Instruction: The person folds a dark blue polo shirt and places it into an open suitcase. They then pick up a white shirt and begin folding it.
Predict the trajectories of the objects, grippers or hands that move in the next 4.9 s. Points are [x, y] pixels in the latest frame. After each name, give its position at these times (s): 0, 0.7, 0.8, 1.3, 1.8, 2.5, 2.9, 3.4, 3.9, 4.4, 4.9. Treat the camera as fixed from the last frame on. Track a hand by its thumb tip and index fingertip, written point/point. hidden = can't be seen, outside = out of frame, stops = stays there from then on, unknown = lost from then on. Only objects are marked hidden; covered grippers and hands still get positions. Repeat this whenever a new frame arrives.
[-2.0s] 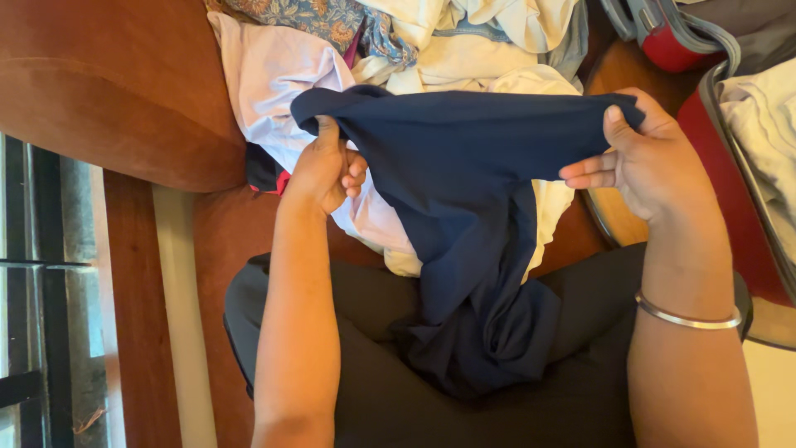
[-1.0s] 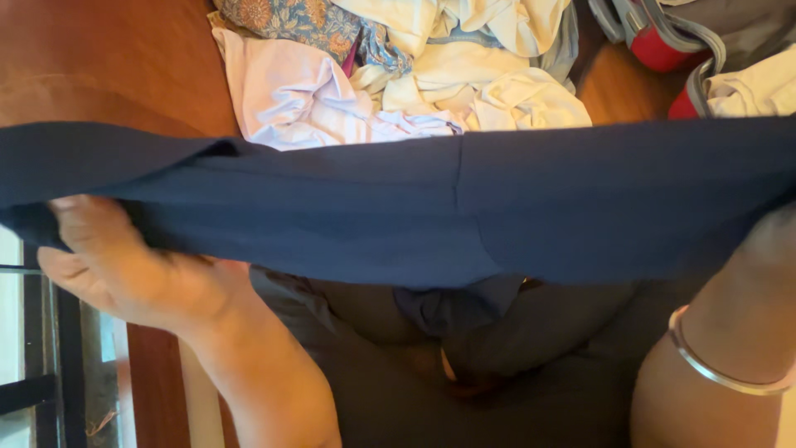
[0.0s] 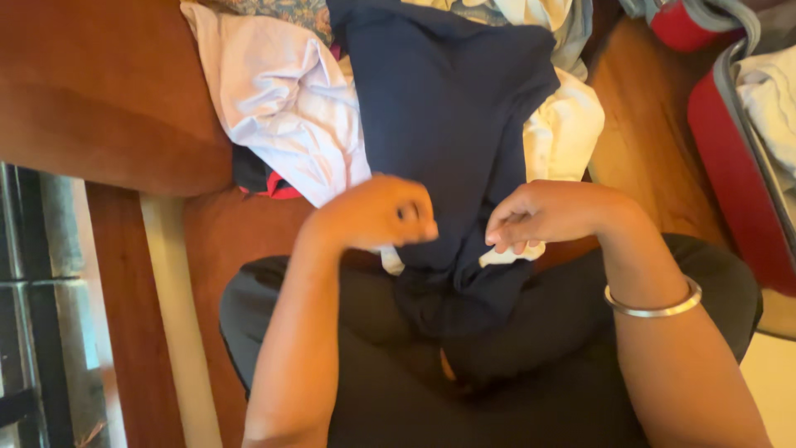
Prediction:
dark blue polo shirt: [442, 156] [454, 192] [462, 212] [455, 236] [454, 243] [459, 254] [457, 257] [453, 262] [451, 270] [455, 274] [447, 264]
left hand: [425, 235]/[416, 228] [416, 254]/[405, 245] [408, 269]/[402, 267] outside [485, 431]/[446, 407] [398, 428]/[381, 421] [390, 408]/[366, 421] [371, 424]/[378, 427] [343, 417]/[357, 388] [348, 439]/[372, 412] [363, 388]/[360, 367]
right hand: [495, 237]/[499, 246] [470, 303]/[476, 288] [506, 312]/[493, 290] [541, 340]/[509, 345] [545, 370]/[520, 333] [575, 347]/[578, 330] [567, 372]/[545, 350] [542, 390]/[550, 378] [549, 424]/[560, 408] [548, 422]/[544, 412] [578, 379]/[582, 367]

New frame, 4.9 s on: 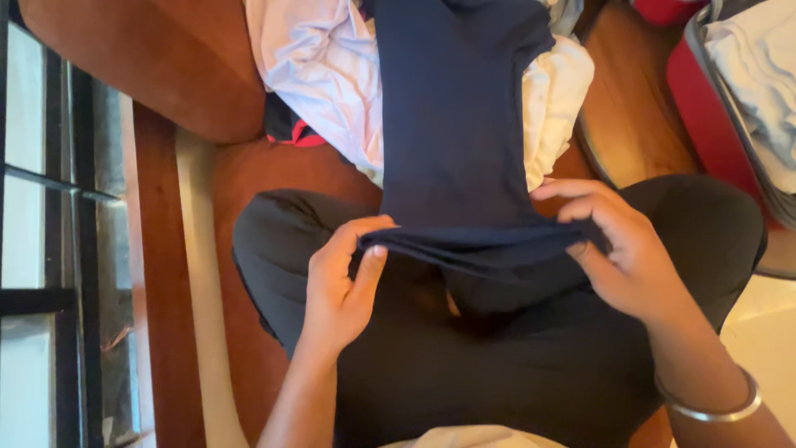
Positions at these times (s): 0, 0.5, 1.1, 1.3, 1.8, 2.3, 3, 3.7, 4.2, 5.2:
dark blue polo shirt: [453, 137] [455, 93] [457, 99] [451, 100] [447, 105] [453, 114] [448, 114] [450, 113] [457, 102] [443, 91]
left hand: [383, 241]/[382, 228] [403, 78]/[389, 75] [416, 129]/[396, 135] [411, 173]/[398, 152] [394, 169]/[387, 166] [405, 196]/[387, 196] [394, 191]/[364, 147] [469, 157]/[430, 105] [456, 85]/[426, 54] [445, 86]/[425, 38]
right hand: [563, 247]/[565, 227] [519, 58]/[514, 73] [504, 102]/[491, 98] [500, 103]/[481, 112] [486, 168]/[470, 145] [498, 182]/[493, 184] [500, 169]/[529, 185] [529, 58]/[530, 74] [538, 29]/[552, 28] [448, 77]/[453, 43]

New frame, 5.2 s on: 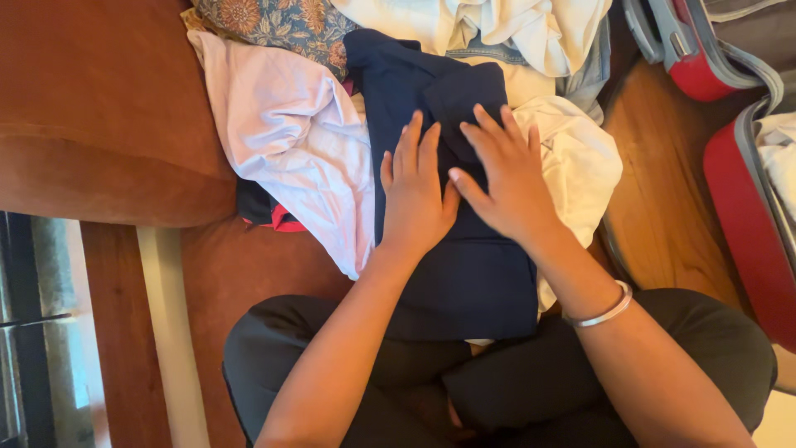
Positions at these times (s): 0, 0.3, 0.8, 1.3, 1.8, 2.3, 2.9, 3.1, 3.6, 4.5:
dark blue polo shirt: [450, 187] [448, 188] [447, 199] [455, 198] [458, 196] [454, 201] [461, 190] [458, 177] [460, 197] [451, 160]
left hand: [454, 182]/[433, 127] [448, 187]/[455, 136] [372, 199]/[391, 176] [391, 258]/[359, 212] [391, 250]/[388, 239] [388, 257]/[402, 260] [367, 247]/[396, 214] [373, 219]/[378, 191] [376, 201]/[377, 198] [374, 183]/[374, 199]
right hand: [458, 174]/[467, 133] [449, 191]/[474, 140] [545, 215]/[541, 187] [510, 275]/[538, 219] [537, 259]/[528, 245] [550, 285]/[527, 276] [578, 242]/[540, 221] [576, 226]/[545, 209] [564, 257]/[567, 244] [528, 181]/[523, 174]

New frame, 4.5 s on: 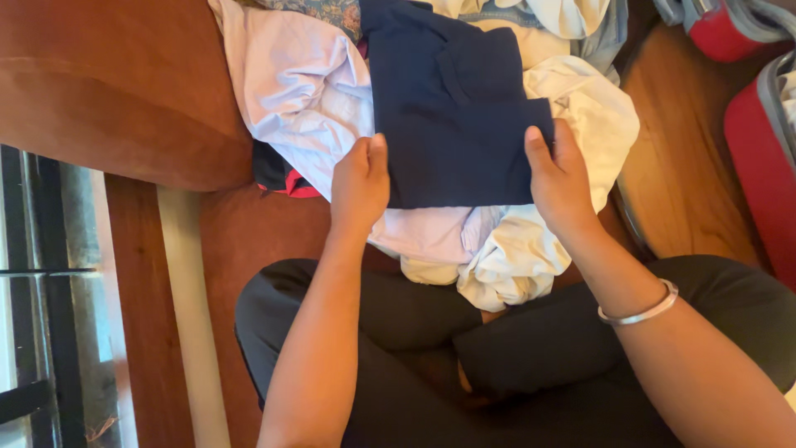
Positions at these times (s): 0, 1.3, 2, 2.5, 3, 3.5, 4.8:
dark blue polo shirt: [454, 115] [445, 111] [443, 114] [449, 105] [450, 94] [467, 155] [457, 132]
left hand: [379, 139]/[380, 158] [382, 144]/[348, 113] [436, 163]/[423, 119] [414, 213]/[418, 136] [425, 169]/[434, 104] [435, 225]/[466, 194] [374, 122]/[370, 113]
right hand: [530, 131]/[526, 127] [503, 143]/[544, 100] [469, 217]/[454, 138] [480, 181]/[470, 154] [520, 119]/[519, 107] [551, 207]/[540, 194] [543, 94]/[557, 87]

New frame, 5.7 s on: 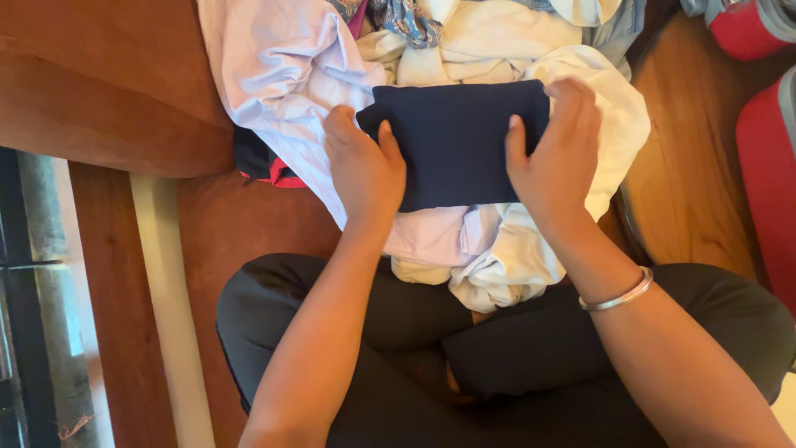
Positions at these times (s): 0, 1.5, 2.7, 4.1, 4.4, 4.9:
dark blue polo shirt: [454, 144] [456, 153] [469, 182] [463, 180] [464, 184] [473, 186]
left hand: [387, 120]/[353, 100] [452, 217]/[425, 143] [396, 159]/[351, 103] [403, 149]/[383, 147] [409, 169]/[397, 165] [409, 158]/[391, 154]
right hand: [519, 119]/[548, 86] [500, 205]/[519, 134] [544, 159]/[586, 134] [523, 149]/[553, 120] [530, 141]/[553, 128] [529, 174]/[528, 159]

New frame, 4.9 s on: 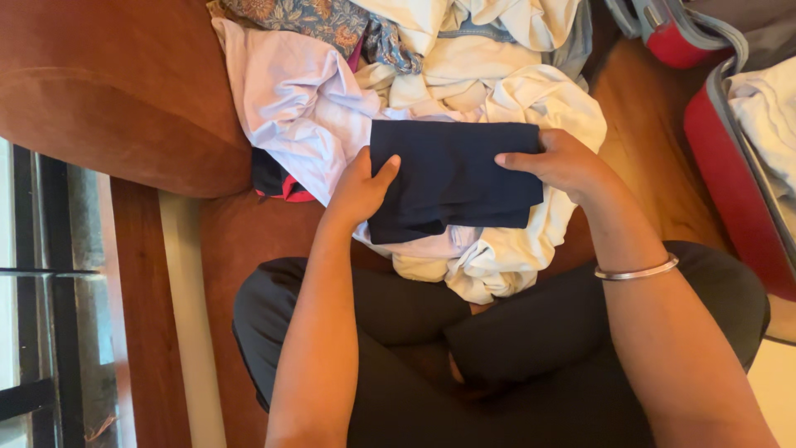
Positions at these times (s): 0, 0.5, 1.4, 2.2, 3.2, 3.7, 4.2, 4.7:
dark blue polo shirt: [454, 175] [462, 158] outside outside outside hidden hidden hidden
off-white shirt: [547, 199] [547, 199] [547, 199] [547, 199] [547, 199] [534, 171] [493, 148] [504, 142]
left hand: [399, 159]/[383, 159] [391, 138]/[391, 126] [737, 68]/outside outside [496, 199]/[495, 155] [502, 188]/[492, 162] [401, 102]/[415, 98] [440, 120]/[479, 75]
right hand: [502, 162]/[501, 153] [531, 117]/[518, 109] outside outside [578, 122]/[593, 116] [542, 130]/[543, 130] [561, 94]/[564, 95] [478, 196]/[490, 131]

